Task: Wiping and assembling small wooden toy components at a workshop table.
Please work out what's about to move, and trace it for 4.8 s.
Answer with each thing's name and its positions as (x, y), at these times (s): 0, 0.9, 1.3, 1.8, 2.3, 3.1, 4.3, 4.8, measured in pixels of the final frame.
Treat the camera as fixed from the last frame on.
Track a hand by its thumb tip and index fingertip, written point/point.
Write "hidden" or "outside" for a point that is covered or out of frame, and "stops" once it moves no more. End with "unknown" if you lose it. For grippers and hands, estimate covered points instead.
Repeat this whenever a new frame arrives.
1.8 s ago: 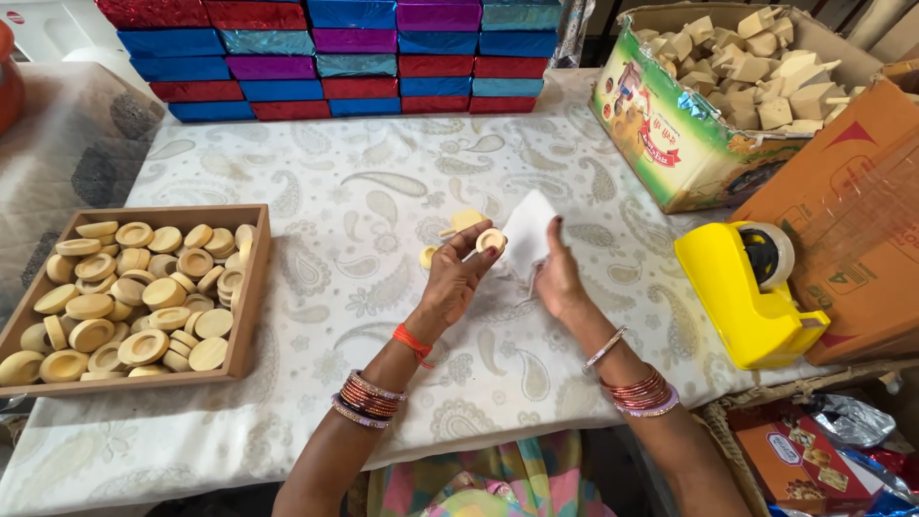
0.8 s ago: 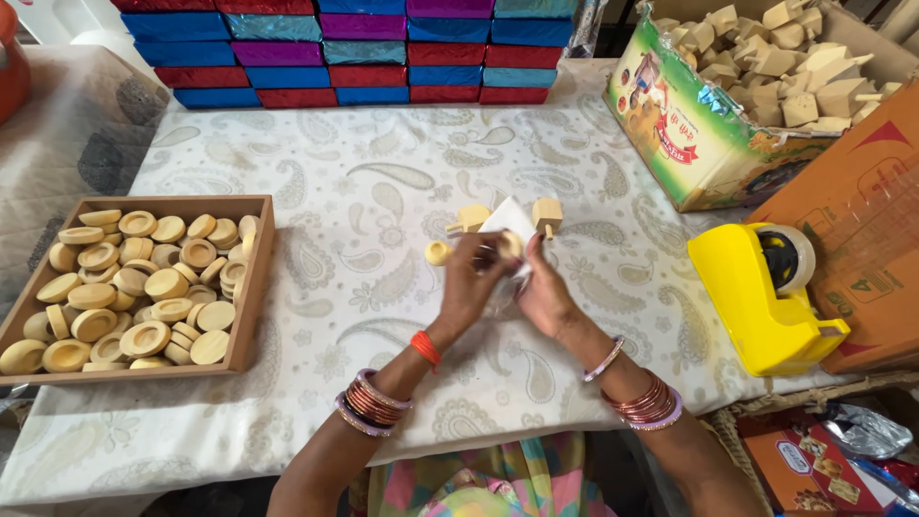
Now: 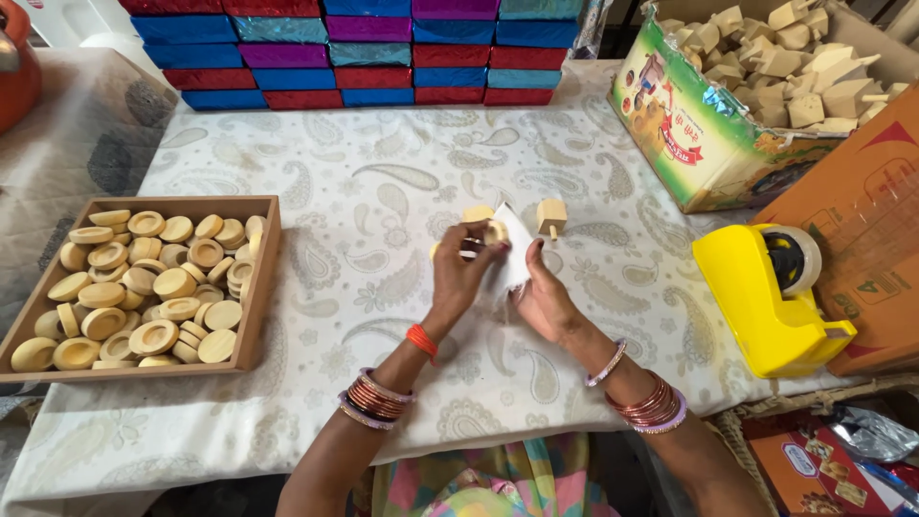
round wooden disc with hollow: (494, 233) (520, 256) (484, 228) hidden hidden (500, 245) hidden hidden
left hand: (500, 246)/(488, 225) (527, 277)/(520, 243) (491, 243)/(478, 220) (493, 247)/(489, 237) (486, 246)/(479, 226) (505, 262)/(500, 232) (498, 255)/(498, 232) (510, 269)/(513, 253)
right hand: (542, 240)/(497, 241) (556, 228)/(508, 230) (537, 242)/(494, 238) (521, 263)/(504, 218) (516, 255)/(496, 235) (517, 254)/(495, 271) (499, 264)/(507, 217) (535, 243)/(507, 238)

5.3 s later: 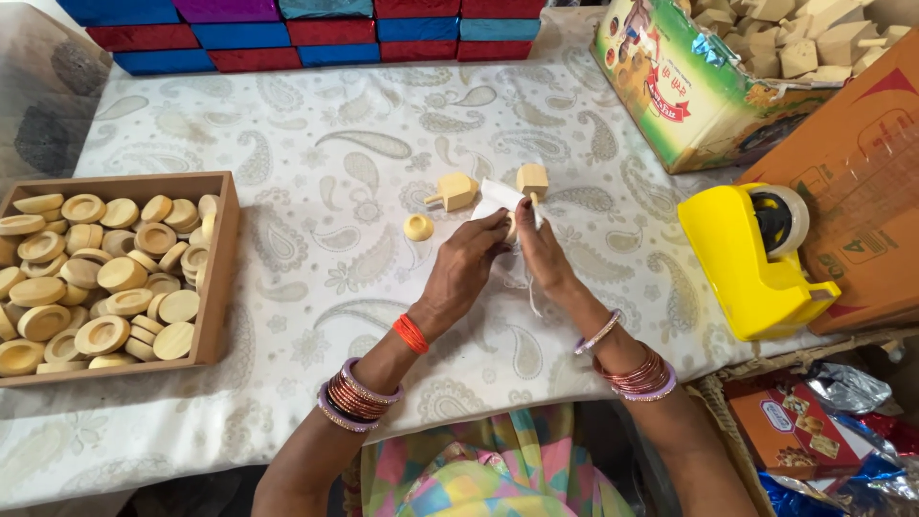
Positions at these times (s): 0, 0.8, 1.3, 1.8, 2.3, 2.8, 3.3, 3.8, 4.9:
folded white cloth: (500, 201) (495, 221) (505, 212) (495, 205) (499, 216) (503, 208) (499, 219) (485, 223) (486, 225)
left hand: (503, 249)/(504, 229) (483, 227)/(484, 210) (496, 243)/(490, 206) (501, 246)/(507, 213) (490, 252)/(496, 234) (505, 253)/(511, 215) (497, 242)/(496, 216) (484, 247)/(481, 235) (486, 246)/(483, 231)
right hand: (528, 205)/(494, 216) (489, 236)/(493, 186) (510, 218)/(499, 241) (523, 209)/(495, 209) (490, 231)/(503, 181) (508, 221)/(509, 181) (487, 241)/(489, 193) (477, 249)/(479, 194) (477, 251)/(478, 193)

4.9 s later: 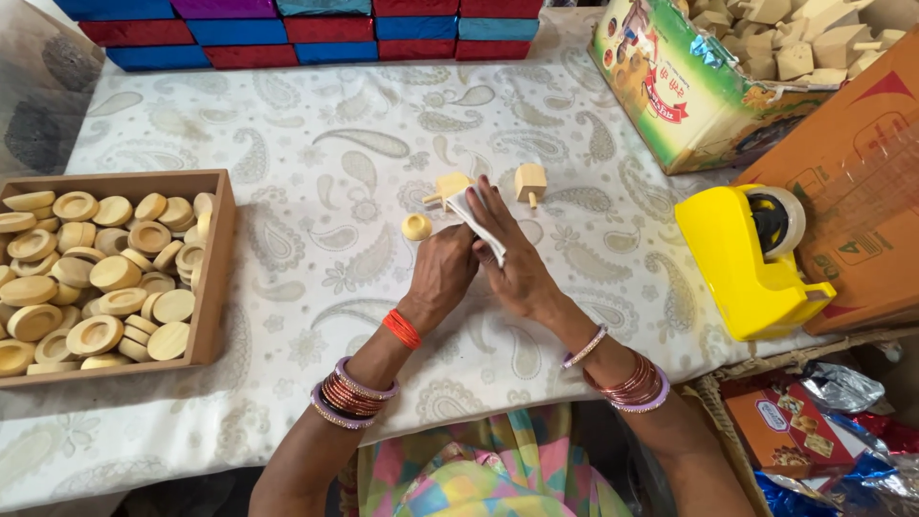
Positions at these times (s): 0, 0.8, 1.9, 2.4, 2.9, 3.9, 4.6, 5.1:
folded white cloth: (477, 224) (480, 219) (462, 220) (487, 201) (486, 216) (496, 199) (499, 198) (464, 230)
left hand: (478, 244)/(474, 229) (486, 251)/(484, 235) (471, 249)/(473, 237) (487, 234)/(494, 196) (477, 229)/(466, 187) (489, 232)/(461, 173) (483, 239)/(466, 184) (477, 246)/(476, 220)
right hand: (468, 250)/(468, 191) (478, 246)/(482, 186) (463, 257)/(455, 201) (514, 209)/(497, 207) (477, 239)/(484, 187) (501, 221)/(496, 231) (509, 214)/(490, 235) (459, 261)/(463, 198)

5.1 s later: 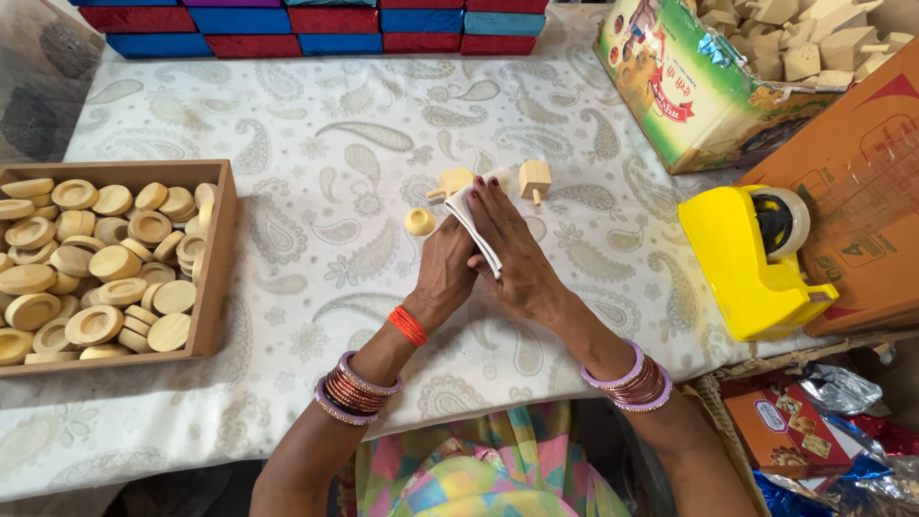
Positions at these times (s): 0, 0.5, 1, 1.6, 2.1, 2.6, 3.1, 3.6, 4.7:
folded white cloth: (471, 228) (470, 223) (484, 221) (480, 222) (492, 199) (474, 239) (477, 234) (483, 223) (506, 208)
left hand: (482, 245)/(482, 219) (476, 244)/(472, 237) (478, 230)/(472, 215) (475, 235)/(471, 224) (487, 224)/(482, 204) (475, 226)/(456, 181) (463, 230)/(456, 174) (480, 224)/(494, 203) (491, 231)/(497, 225)
right hand: (464, 258)/(471, 196) (470, 255)/(473, 196) (482, 235)/(482, 199) (476, 246)/(482, 187) (510, 215)/(486, 215) (466, 261)/(467, 201) (469, 257)/(472, 194) (474, 243)/(478, 187) (509, 224)/(496, 175)

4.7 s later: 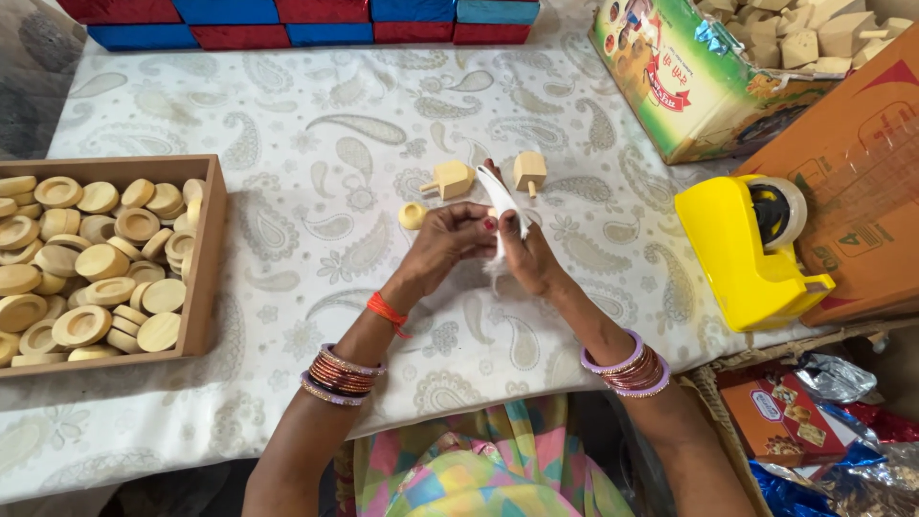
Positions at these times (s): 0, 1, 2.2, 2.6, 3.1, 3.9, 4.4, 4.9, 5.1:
round wooden disc with hollow: (492, 214) (490, 199) hidden hidden (467, 188) (469, 182) (460, 183) (433, 183) (462, 191)
folded white cloth: (501, 201) (521, 195) (494, 214) (496, 209) (521, 197) (499, 208) (478, 237) (554, 185) (528, 184)
left hand: (487, 225)/(493, 218) (486, 211)/(491, 199) (468, 204)/(474, 193) (478, 211)/(483, 202) (462, 195)/(449, 186) (477, 202)/(463, 164) (451, 182)/(447, 211) (410, 169)/(440, 196) (440, 178)/(473, 199)
right hand: (505, 217)/(491, 167) (532, 189)/(517, 177) (494, 225)/(480, 180) (497, 218)/(481, 175) (562, 176)/(535, 167) (525, 197)/(491, 187) (474, 239)/(464, 213) (575, 172)/(565, 162) (556, 181)/(548, 167)

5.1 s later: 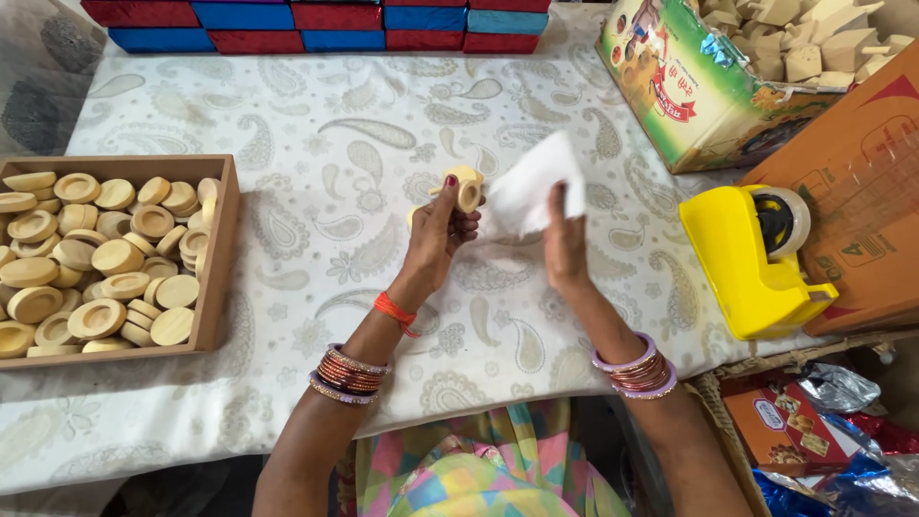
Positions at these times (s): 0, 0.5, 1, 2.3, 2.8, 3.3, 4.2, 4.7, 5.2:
round wooden disc with hollow: (468, 194) (474, 202) (479, 209) (423, 210) (459, 242) stops
folded white cloth: (533, 190) (486, 227) (500, 234) (491, 184) (506, 224) (506, 224) (526, 191) (527, 168) (437, 127)
wooden dreidel top: (461, 175) (461, 175) (461, 175) (461, 175) (461, 175) (461, 175) (461, 175) (444, 138) hidden
left hand: (448, 181)/(479, 202) (460, 189)/(474, 218) (477, 216)/(481, 214) (392, 198)/(412, 201) (384, 204)/(387, 189) (345, 193)/(349, 183) (432, 205)/(430, 187) (461, 142)/(442, 140) (434, 134)/(454, 126)
right hand: (561, 186)/(553, 172) (491, 233)/(481, 197) (498, 224)/(491, 218) (531, 208)/(545, 159) (548, 194)/(565, 161) (549, 186)/(563, 161) (538, 187)/(533, 175) (556, 148)/(533, 144) (437, 138)/(425, 95)

